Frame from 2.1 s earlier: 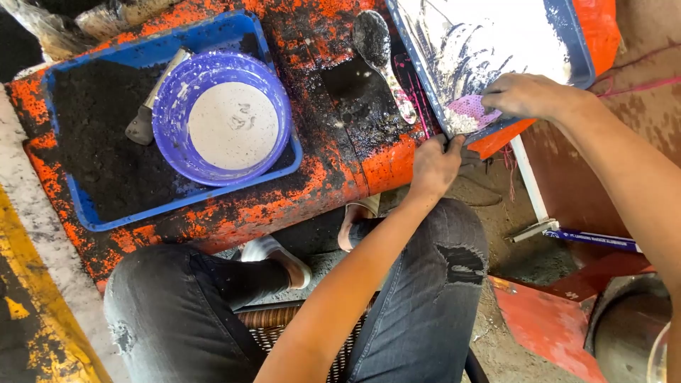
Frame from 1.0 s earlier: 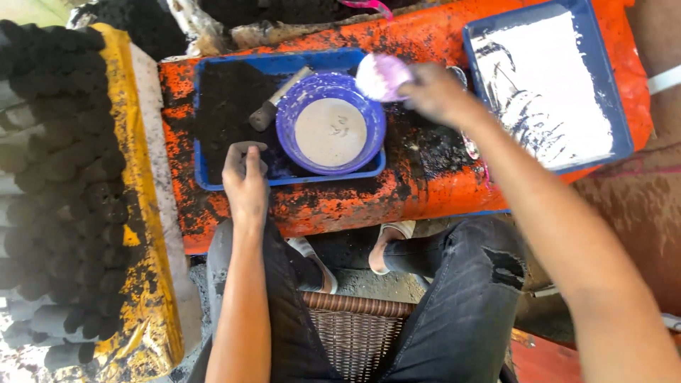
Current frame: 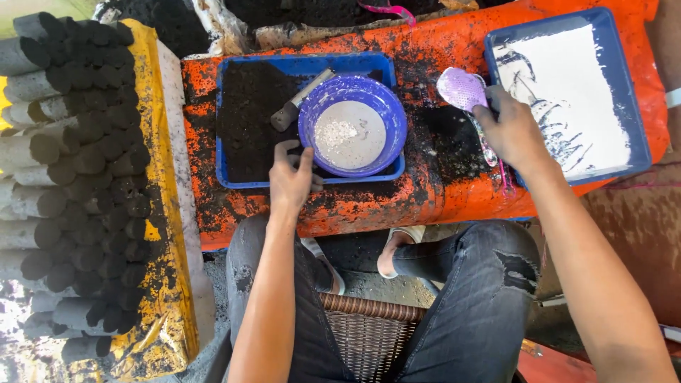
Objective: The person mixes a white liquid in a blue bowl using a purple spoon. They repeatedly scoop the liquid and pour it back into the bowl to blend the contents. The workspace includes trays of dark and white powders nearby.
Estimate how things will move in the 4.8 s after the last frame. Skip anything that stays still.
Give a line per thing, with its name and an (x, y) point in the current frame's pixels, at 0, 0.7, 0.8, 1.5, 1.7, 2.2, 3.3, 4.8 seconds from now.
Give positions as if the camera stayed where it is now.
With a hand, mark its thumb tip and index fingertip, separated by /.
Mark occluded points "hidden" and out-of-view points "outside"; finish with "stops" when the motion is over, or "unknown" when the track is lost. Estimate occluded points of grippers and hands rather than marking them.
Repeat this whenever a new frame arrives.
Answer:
blue plastic bowl: (352, 126) (347, 123) (348, 124) (350, 126) (347, 128) (350, 126) (351, 125) (332, 96)
purple plastic spoon: (476, 103) (369, 146) (371, 144) (367, 150) (363, 112) (356, 157) (371, 147) (386, 110)
left hand: (309, 151)/(299, 147) (305, 134)/(294, 124) (306, 135)/(295, 124) (305, 132)/(297, 134) (306, 133)/(296, 133) (304, 132)/(299, 133) (310, 136)/(300, 132) (302, 132)/(278, 116)
right hand: (478, 108)/(483, 99) (368, 152)/(372, 153) (366, 151)/(372, 152) (359, 161)/(371, 166) (364, 127)/(366, 135) (359, 169)/(367, 168) (369, 151)/(373, 153) (388, 126)/(393, 111)

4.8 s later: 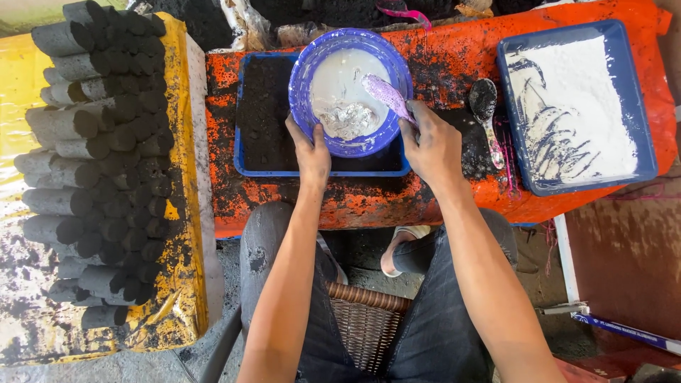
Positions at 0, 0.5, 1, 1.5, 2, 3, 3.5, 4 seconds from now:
blue plastic bowl: (350, 93) (339, 114) (355, 129) (365, 126) (351, 106) (325, 86) (324, 84) (346, 93)
purple plastic spoon: (401, 107) (386, 117) (414, 96) (428, 92) (416, 97) (395, 108) (420, 92) (422, 89)
left hand: (320, 124)/(297, 109) (310, 122)/(288, 118) (323, 149)/(316, 139) (333, 150)/(338, 160) (330, 135)/(325, 125) (299, 128)/(280, 102) (302, 120)/(305, 122) (316, 129)/(331, 129)
right hand: (402, 122)/(408, 108) (389, 132)/(394, 121) (414, 105)/(417, 99) (427, 98)/(433, 95) (403, 112)/(421, 96) (390, 121)/(399, 105) (415, 104)/(418, 97) (416, 101)/(422, 93)

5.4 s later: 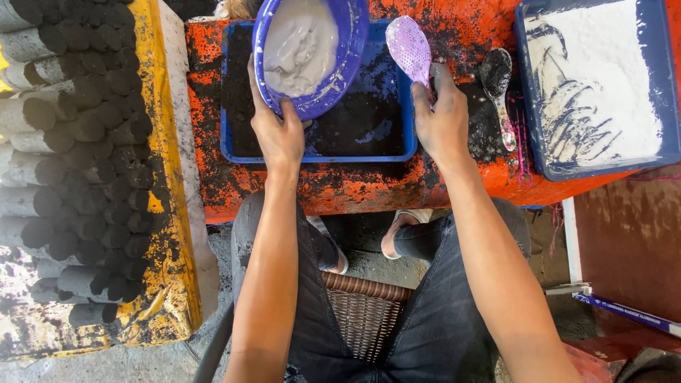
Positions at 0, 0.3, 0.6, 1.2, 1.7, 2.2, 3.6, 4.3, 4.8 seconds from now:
blue plastic bowl: (310, 50) (304, 49) (304, 49) (332, 65) (368, 104) (363, 143) (321, 50) (316, 45) (352, 80)
purple plastic spoon: (419, 72) (416, 74) (410, 78) (429, 66) (470, 58) (469, 53) (457, 63) (452, 63) (407, 70)
left hand: (281, 99)/(245, 63) (277, 100)/(240, 64) (278, 99)/(240, 64) (305, 100)/(311, 93) (311, 100)/(333, 121) (318, 107)/(309, 154) (288, 92)/(278, 67) (283, 90)/(269, 64) (315, 111)/(303, 79)
right hand: (417, 83)/(428, 66) (413, 86)/(425, 66) (407, 89)/(415, 72) (422, 81)/(428, 75) (456, 73)/(458, 69) (459, 68)/(463, 61) (449, 74)/(454, 74) (443, 76)/(449, 77) (399, 73)/(411, 62)

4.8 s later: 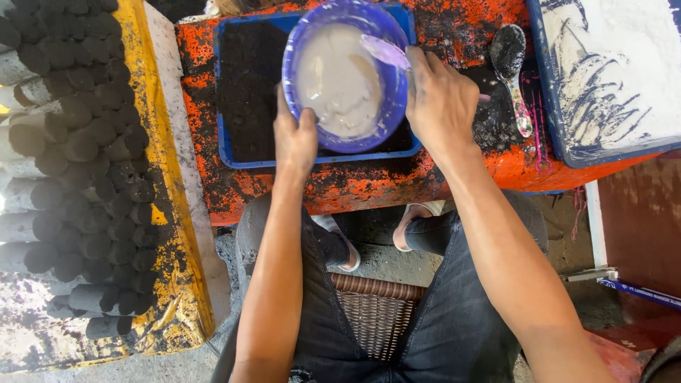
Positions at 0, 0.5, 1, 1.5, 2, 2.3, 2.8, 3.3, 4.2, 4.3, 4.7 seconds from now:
blue plastic bowl: (346, 76) (354, 92) (352, 93) (352, 91) (353, 78) (355, 77) (356, 79) (352, 83) (354, 83) stops
purple plastic spoon: (404, 61) (405, 109) (393, 118) (368, 122) (356, 105) (360, 97) (374, 79) (397, 61) (388, 68) (394, 68) (413, 54)
left hand: (308, 112)/(294, 79) (313, 111)/(296, 91) (307, 103)/(290, 100) (307, 96)/(287, 96) (306, 85)/(289, 90) (304, 87)/(298, 84) (306, 88)/(298, 92) (307, 89)/(296, 98) (306, 88)/(304, 95) (307, 88)/(305, 95) (309, 89)/(309, 97)
right hand: (395, 65)/(409, 52) (408, 114)/(407, 103) (398, 120)/(397, 111) (374, 121)/(373, 116) (355, 111)/(350, 106) (370, 103)/(362, 93) (382, 88)/(383, 64) (403, 71)/(407, 42) (405, 82)/(399, 58) (409, 82)/(405, 58) (426, 72)/(429, 48)

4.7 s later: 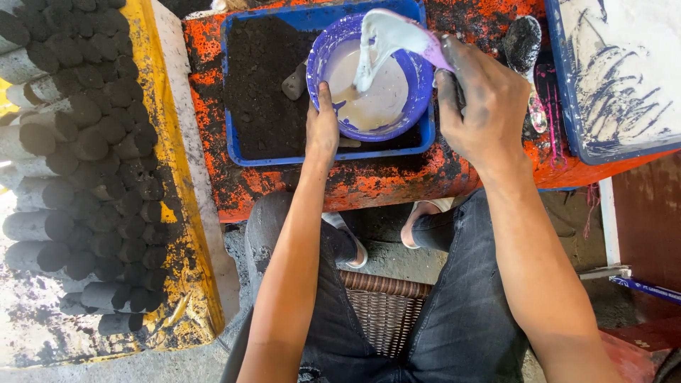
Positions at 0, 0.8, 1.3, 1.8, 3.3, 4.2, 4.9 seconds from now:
blue plastic bowl: (369, 77) (371, 79) (371, 80) (370, 80) (373, 97) (370, 84) (372, 83)
purple plastic spoon: (429, 47) (436, 44) (436, 44) (434, 43) (420, 105) (359, 95) (428, 58)
left hand: (320, 84)/(319, 92) (322, 85)/(324, 90) (323, 86)/(324, 91) (324, 86)/(324, 92) (326, 103)/(317, 91) (317, 94)/(310, 90) (314, 90)/(308, 89)
right hand: (443, 65)/(446, 40) (449, 66)/(454, 39) (448, 66)/(457, 38) (447, 65)/(448, 39) (426, 108)/(429, 95) (358, 102)/(361, 94) (428, 63)/(441, 39)

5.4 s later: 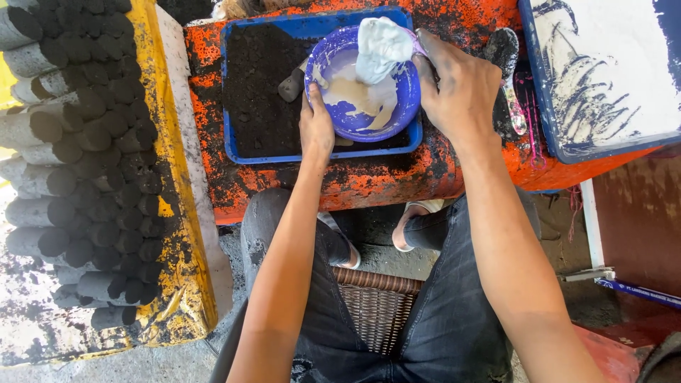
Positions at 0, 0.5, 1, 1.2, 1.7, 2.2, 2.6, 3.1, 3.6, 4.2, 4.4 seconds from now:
purple plastic spoon: (411, 46) (415, 40) (415, 32) (418, 30) (420, 30) (429, 28) (427, 29) (421, 29) (412, 27) (406, 63) (399, 55)
left hand: (309, 85)/(309, 86) (309, 85)/(311, 88) (308, 85)/(309, 88) (308, 84)/(310, 87) (308, 85)/(309, 89) (309, 84)/(310, 88) (309, 85)/(310, 88) (309, 84)/(313, 85) (313, 82)/(311, 87) (329, 89)/(315, 84) (328, 84)/(316, 78)
right hand: (415, 50)/(419, 28) (416, 47)/(426, 23) (418, 42)/(428, 19) (422, 39)/(430, 14) (424, 44)/(433, 13) (431, 40)/(442, 8) (430, 42)/(439, 10) (430, 40)/(436, 16) (423, 45)/(423, 25) (406, 68)/(388, 57) (409, 70)/(397, 51)

